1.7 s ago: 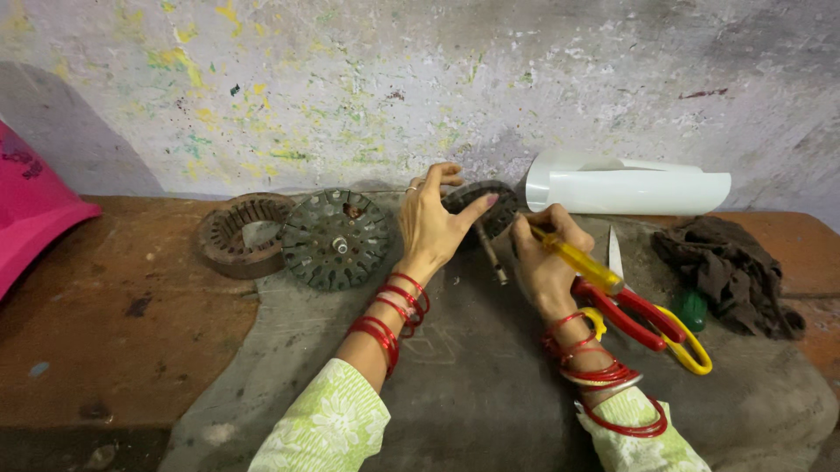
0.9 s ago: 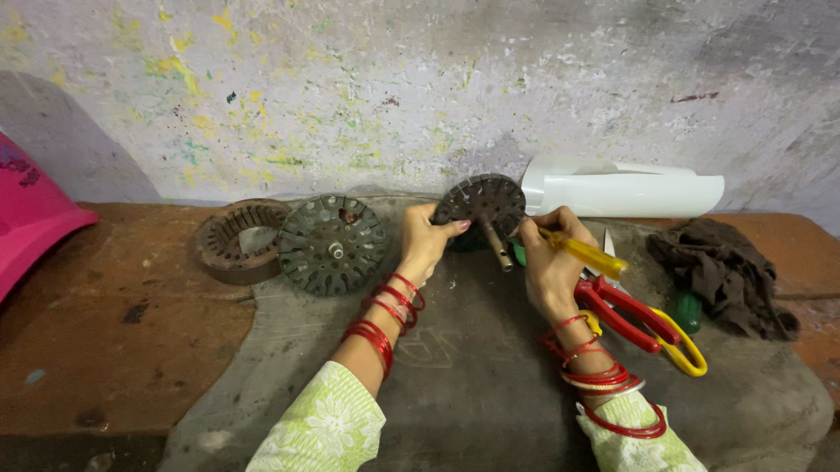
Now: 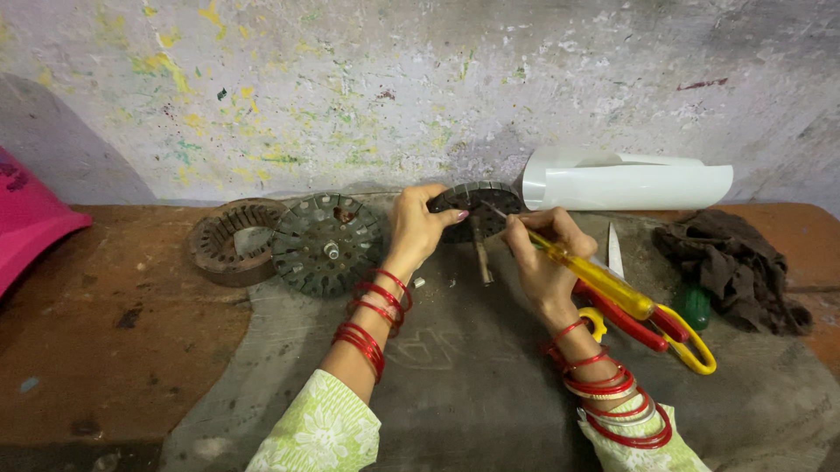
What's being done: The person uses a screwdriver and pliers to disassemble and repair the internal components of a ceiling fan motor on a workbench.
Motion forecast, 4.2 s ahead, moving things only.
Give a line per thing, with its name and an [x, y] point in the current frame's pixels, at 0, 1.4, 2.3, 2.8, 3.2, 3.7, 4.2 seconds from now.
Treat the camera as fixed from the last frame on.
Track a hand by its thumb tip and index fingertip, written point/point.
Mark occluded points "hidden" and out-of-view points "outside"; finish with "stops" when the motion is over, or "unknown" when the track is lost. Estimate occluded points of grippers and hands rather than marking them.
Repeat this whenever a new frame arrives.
yellow-handled screwdriver: [577, 265] [569, 261] [565, 274] [547, 277] [547, 271] [561, 261] [567, 243]
right hand: [517, 216]/[525, 226] [518, 211]/[527, 222] [518, 218]/[523, 228] [495, 222]/[505, 226] [489, 225]/[497, 226] [502, 214]/[508, 226] [505, 207]/[510, 223]

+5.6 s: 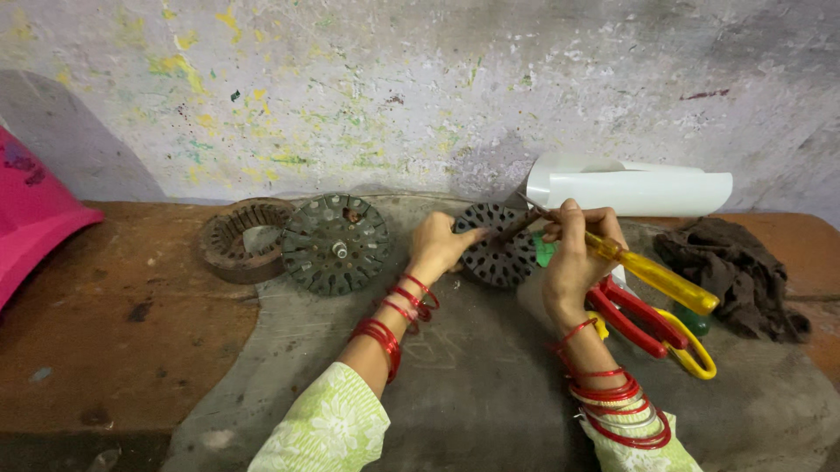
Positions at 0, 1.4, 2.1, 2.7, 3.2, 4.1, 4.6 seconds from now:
black slotted stator with long shaft: [496, 244] [490, 248] [513, 238] [548, 237] [559, 237] stops
dark green slotted stator with copper remnant: [336, 244] [336, 244] [383, 222] [441, 229] stops
yellow-handled screwdriver: [617, 254] [565, 257] [540, 261] [568, 246] [578, 305] [550, 274] [551, 268]
left hand: [485, 231]/[462, 247] [399, 223]/[356, 196] [400, 194]/[381, 185] [442, 175]/[436, 195] [445, 183]/[440, 189] [445, 199]/[446, 193] [445, 200]/[448, 192]
right hand: [575, 200]/[571, 219] [506, 225]/[504, 215] [516, 227]/[523, 217] [553, 216]/[580, 196] [535, 226]/[515, 208] [497, 228]/[505, 236] [498, 223]/[506, 232]

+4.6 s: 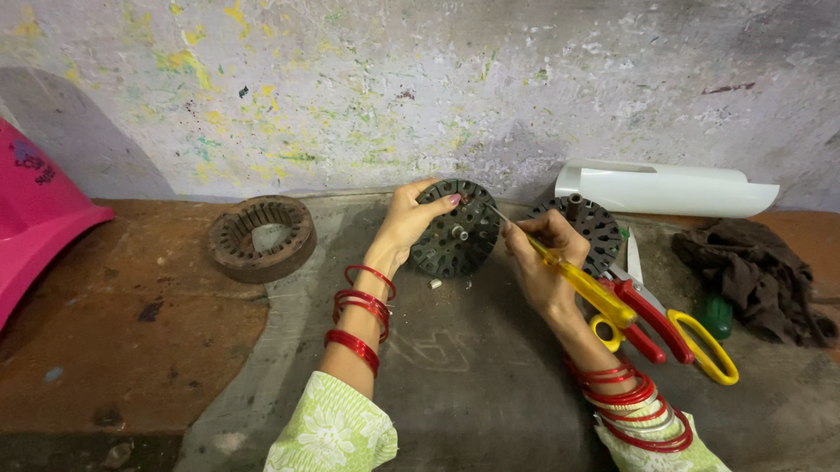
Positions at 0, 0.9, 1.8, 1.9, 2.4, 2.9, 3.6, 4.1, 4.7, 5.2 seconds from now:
yellow-handled screwdriver: [567, 270] [583, 271] [589, 274] [577, 286] [556, 288] [546, 278] [519, 248] [501, 304] stops
red-handled cutting pliers: [638, 312] [638, 312] [638, 312] [638, 312] [638, 312] [638, 312] [638, 312] [630, 310] [622, 308] [661, 305]
left hand: [456, 200]/[459, 192] [455, 193]/[446, 183] [455, 192]/[452, 194] [460, 191]/[453, 177] [458, 200]/[455, 179] [461, 201]/[458, 178] [456, 204]/[466, 191] [460, 190]/[440, 165] [450, 189]/[446, 179] [455, 187]/[456, 187]
right hand: [512, 224]/[519, 233] [515, 223]/[521, 235] [524, 220]/[522, 230] [528, 217]/[529, 220] [510, 233]/[513, 222] [489, 235]/[495, 222] [500, 244]/[517, 254] [576, 258]/[586, 252] [603, 333]/[633, 286] [685, 322]/[696, 314]

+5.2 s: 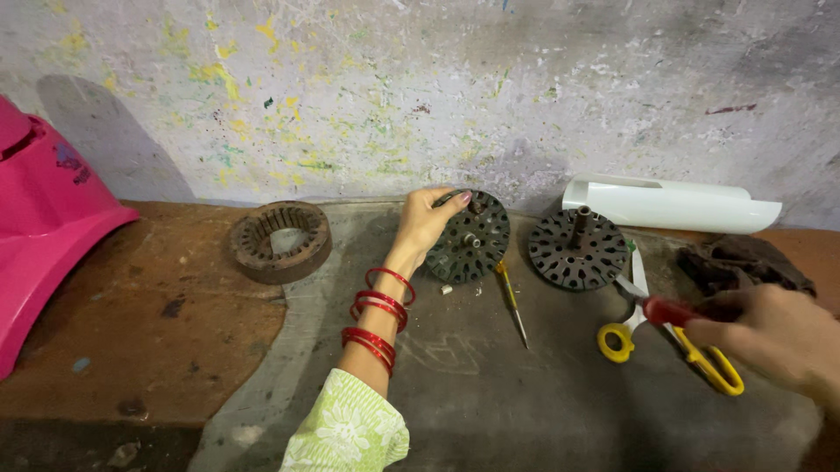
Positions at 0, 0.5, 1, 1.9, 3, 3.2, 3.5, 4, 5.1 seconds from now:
red-handled cutting pliers: [667, 312] [527, 256] [510, 254] [508, 256] stops
left hand: [467, 196]/[468, 197] [464, 196]/[458, 205] [452, 183]/[442, 182] [460, 185]/[452, 187] [459, 188]/[453, 197] [465, 193]/[458, 194] stops
right hand: [690, 330]/[701, 323] [516, 252]/[504, 260] [495, 253]/[498, 278] [492, 256]/[503, 279] [493, 262]/[502, 284] stops

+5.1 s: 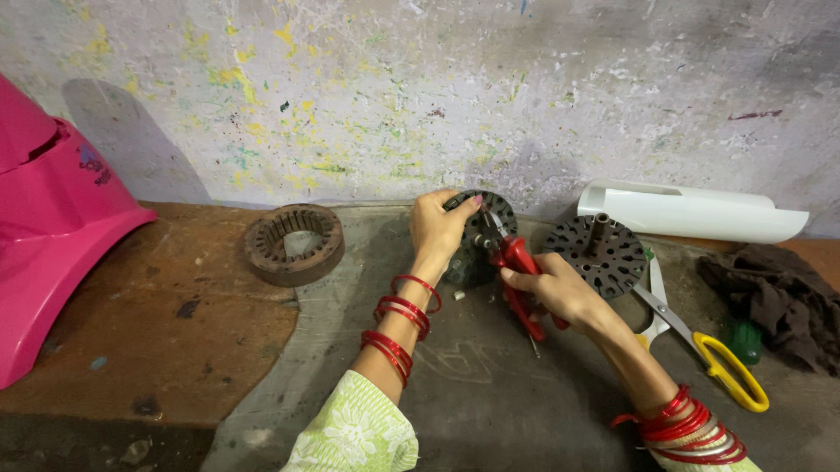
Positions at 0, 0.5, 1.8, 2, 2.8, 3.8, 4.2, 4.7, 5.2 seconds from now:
red-handled cutting pliers: [517, 267] [520, 267] [549, 257] [544, 267] [521, 268] [519, 267] [517, 269] [523, 283] [526, 272]
right hand: [504, 272]/[512, 290] [505, 277]/[510, 289] [527, 266]/[531, 278] [526, 264]/[522, 277] [503, 269]/[510, 288] [501, 267]/[505, 285] [516, 252]/[495, 274] [515, 273]/[501, 293] [509, 267]/[511, 293]

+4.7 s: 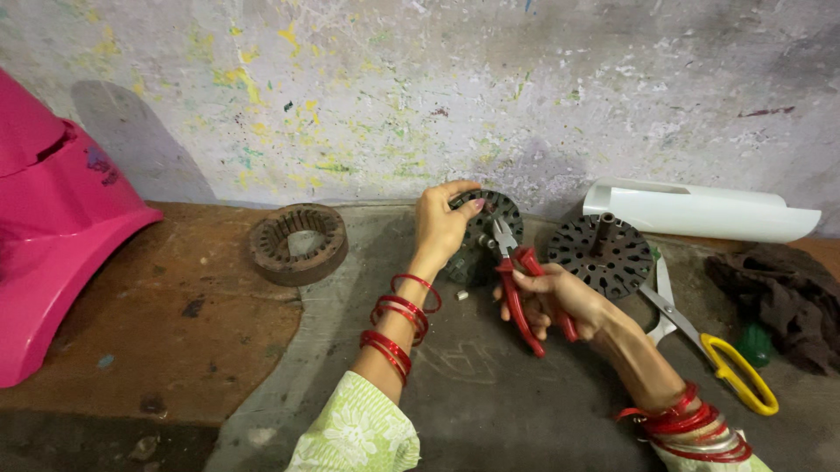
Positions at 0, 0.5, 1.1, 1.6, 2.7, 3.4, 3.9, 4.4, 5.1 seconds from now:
red-handled cutting pliers: [525, 281] [527, 270] [534, 253] [537, 249] [522, 243] [533, 264] [529, 263] stops
left hand: [482, 202]/[475, 186] [482, 201]/[476, 185] [488, 207]/[469, 189] [491, 212]/[469, 187] [487, 216]/[484, 208] [477, 216]/[474, 200] [473, 210]/[467, 203] stops
right hand: [516, 271]/[503, 291] [511, 265]/[512, 291] [516, 265]/[528, 256] [530, 267]/[533, 247] [513, 262]/[517, 255] [530, 271]/[529, 287] [525, 273]/[534, 291] [523, 270]/[534, 288] [522, 287]/[525, 285]

